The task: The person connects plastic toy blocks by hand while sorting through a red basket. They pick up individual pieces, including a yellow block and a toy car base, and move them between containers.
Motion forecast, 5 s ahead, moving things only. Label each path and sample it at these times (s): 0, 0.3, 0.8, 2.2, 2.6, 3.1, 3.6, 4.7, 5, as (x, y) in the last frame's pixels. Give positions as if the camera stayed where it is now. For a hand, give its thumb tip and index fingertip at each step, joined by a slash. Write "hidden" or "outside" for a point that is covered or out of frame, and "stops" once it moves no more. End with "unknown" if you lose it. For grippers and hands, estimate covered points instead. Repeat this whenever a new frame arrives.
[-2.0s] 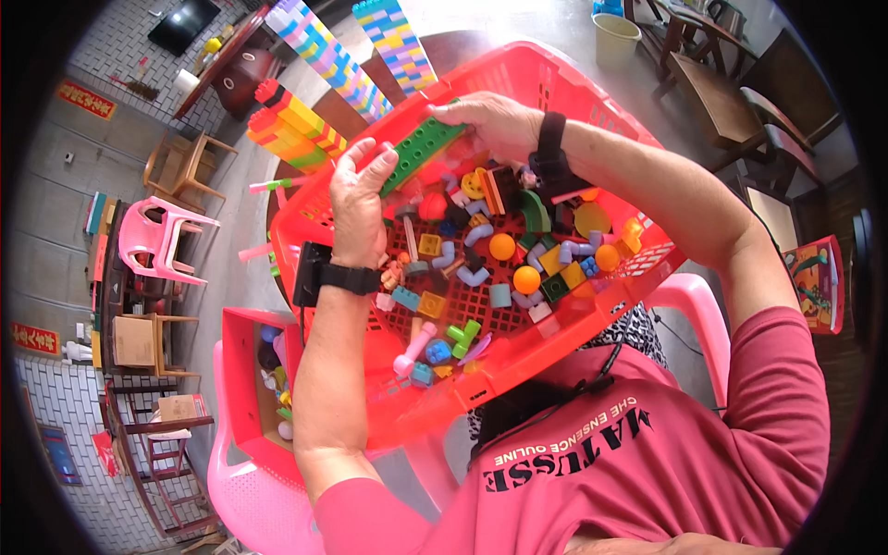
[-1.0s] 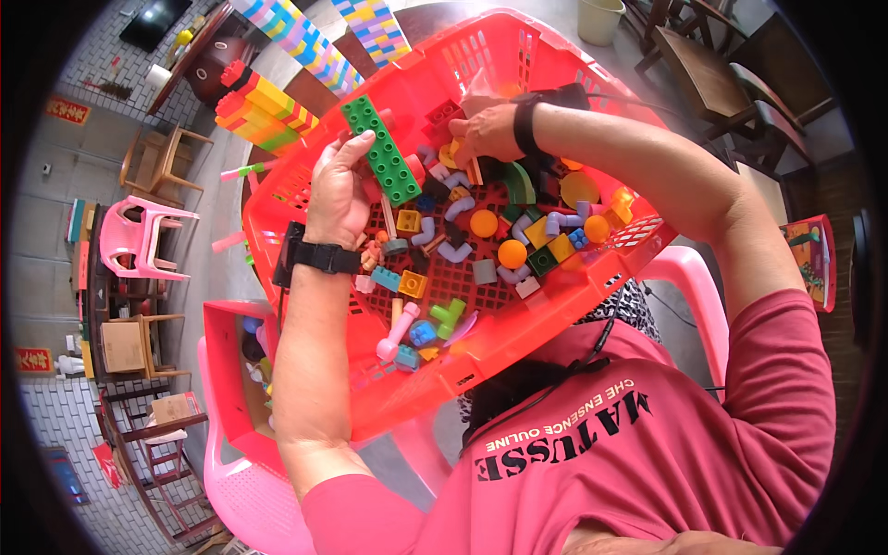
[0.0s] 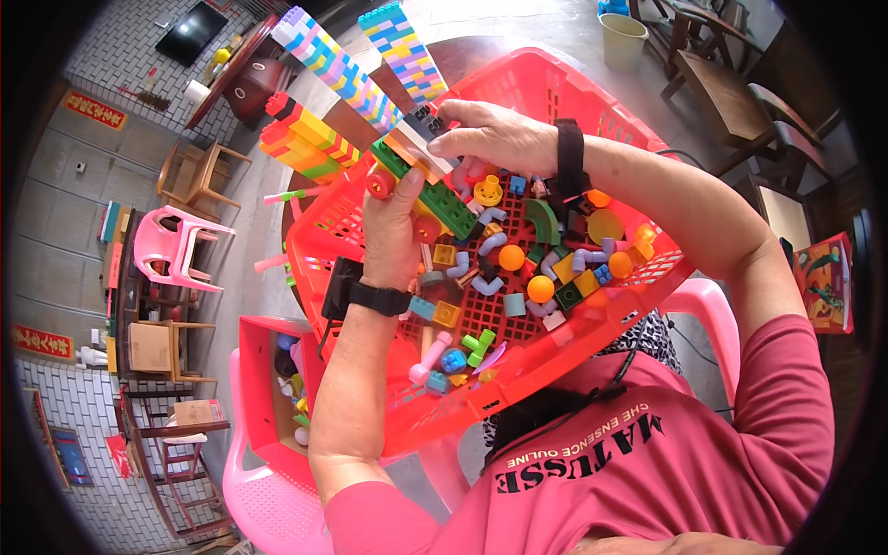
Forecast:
green toy car base with red wheels: (426, 191) (432, 197) (434, 205) (455, 226) (456, 227) (450, 235) (427, 219) (427, 164) (423, 167)
long orange brick: (413, 160) (413, 158) (419, 154) (425, 186) (424, 186) (430, 194) (412, 187) (392, 155) (390, 174)
black and white brick stack: (426, 133) (428, 133) (443, 133) (448, 168) (447, 170) (448, 158) (459, 195) (447, 128) (449, 136)
left hand: (415, 167)/(415, 152) (409, 167)/(419, 155) (434, 177)/(415, 149) (451, 194)/(435, 175) (456, 192)/(439, 173) (419, 186)/(410, 169) (399, 171)/(385, 165) (383, 159)/(376, 143) (414, 173)/(387, 151)
right hand: (428, 143)/(441, 143) (431, 156)/(445, 142) (441, 179)/(439, 144) (459, 207)/(452, 171) (460, 209)/(453, 172) (455, 187)/(444, 173) (463, 229)/(459, 195) (440, 134)/(435, 133) (447, 154)/(428, 123)

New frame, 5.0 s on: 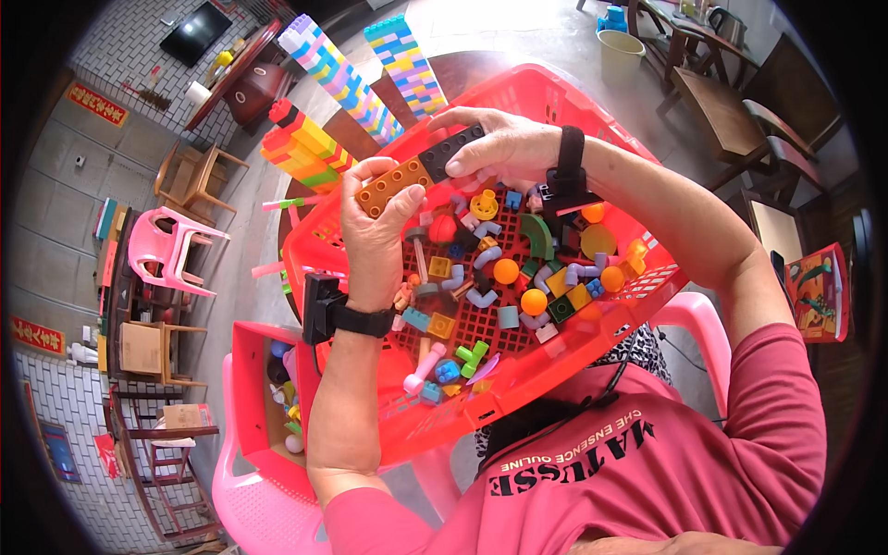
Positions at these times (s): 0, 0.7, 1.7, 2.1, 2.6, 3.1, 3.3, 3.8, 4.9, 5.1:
green toy car base with red wheels: (423, 180) (414, 132) (434, 187) (439, 189) (364, 185) (383, 178) (395, 188) (429, 224) (399, 227) (401, 221)
long orange brick: (393, 186) (392, 181) (436, 218) (434, 213) (358, 206) (383, 202) (398, 203) hidden hidden hidden
black and white brick stack: (451, 151) (454, 145) (464, 192) (465, 192) (331, 158) (345, 161) (357, 164) (450, 225) (413, 231) (416, 227)
left hand: (415, 186)/(389, 163) (435, 200)/(369, 133) (480, 210)/(427, 175) (480, 210)/(429, 176) (326, 165)/(352, 158) (340, 162)/(362, 151) (364, 164)/(376, 157) (443, 242)/(414, 219) (403, 251)/(374, 229) (409, 244)/(380, 221)
right hand: (448, 169)/(429, 137) (454, 172)/(408, 78) (431, 146)/(428, 138) (431, 143)/(427, 139) (460, 108)/(455, 78) (501, 116)/(486, 88) (519, 153)/(505, 152) (527, 190)/(520, 183) (510, 194)/(511, 183) (507, 197)/(503, 187)

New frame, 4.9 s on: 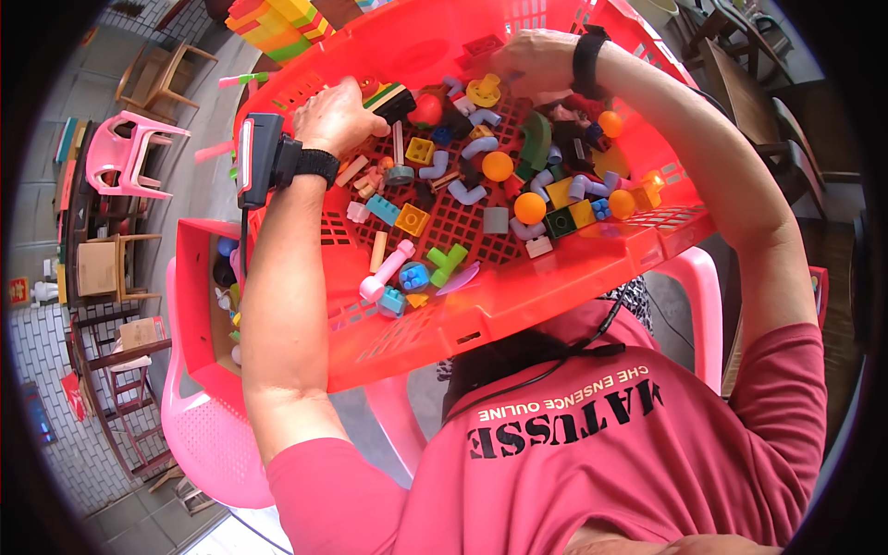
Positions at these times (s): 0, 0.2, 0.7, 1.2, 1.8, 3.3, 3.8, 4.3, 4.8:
green toy car base with red wheels: (377, 97) (382, 90) (386, 129) stops
black and white brick stack: (394, 104) (399, 100) (411, 130) (406, 140) stops
small blue block: hidden hidden (512, 83) (497, 82) (474, 82) outside hidden outside outside
teal rectangular block: (383, 210) (383, 210) (383, 210) (383, 210) hidden (361, 41) (373, 50) (358, 39) (358, 38)
small white block: (358, 212) (358, 212) (358, 212) (358, 212) hidden (414, 53) (427, 63) (416, 55) (417, 54)
left hand: (377, 130)/(346, 104) (386, 123)/(354, 95) (377, 120)/(351, 90) (353, 120)/(334, 113) (365, 228)/(381, 205) (386, 51)/(385, 35) (402, 60)/(401, 41) (390, 58)/(391, 41) (388, 63)/(389, 43)
right hand: (517, 86)/(520, 75) (514, 88)/(510, 77) (516, 93)/(510, 75) (492, 87)/(483, 74) (475, 108)/(466, 86) outside unknown

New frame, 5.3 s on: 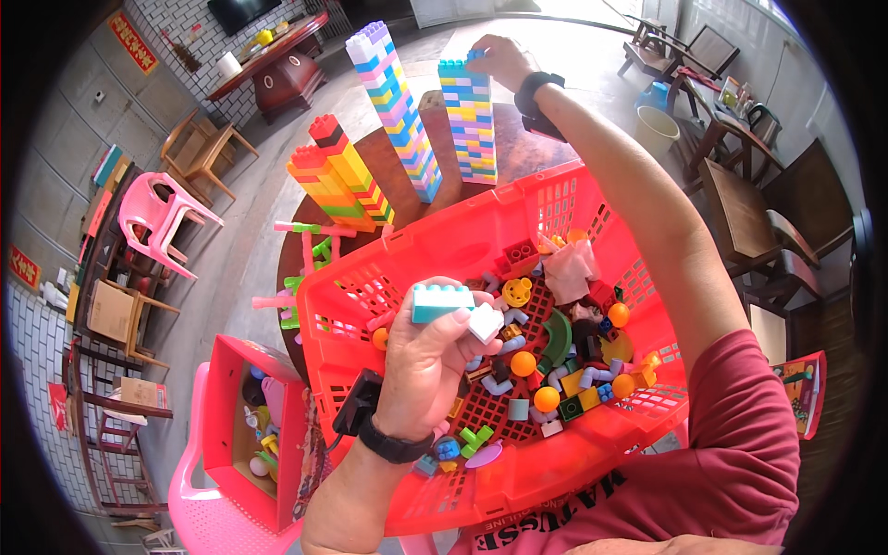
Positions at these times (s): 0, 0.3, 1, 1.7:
small blue block: (476, 57) (477, 59) (501, 90) (561, 185)
teal rectangular block: (441, 304) (443, 304) (418, 292) (372, 272)
small white block: (484, 323) (486, 324) (434, 344) (397, 325)
wide pastel block tower with teal top: (470, 121) (470, 121) (465, 100) (548, 345)
left hand: (460, 312)/(457, 282) (462, 314)/(459, 284) (403, 294)/(437, 278) (397, 282)/(393, 257)
right hand: (466, 66)/(472, 53) (466, 68)/(473, 56) (461, 60)/(460, 43) (543, 291)/(518, 228)

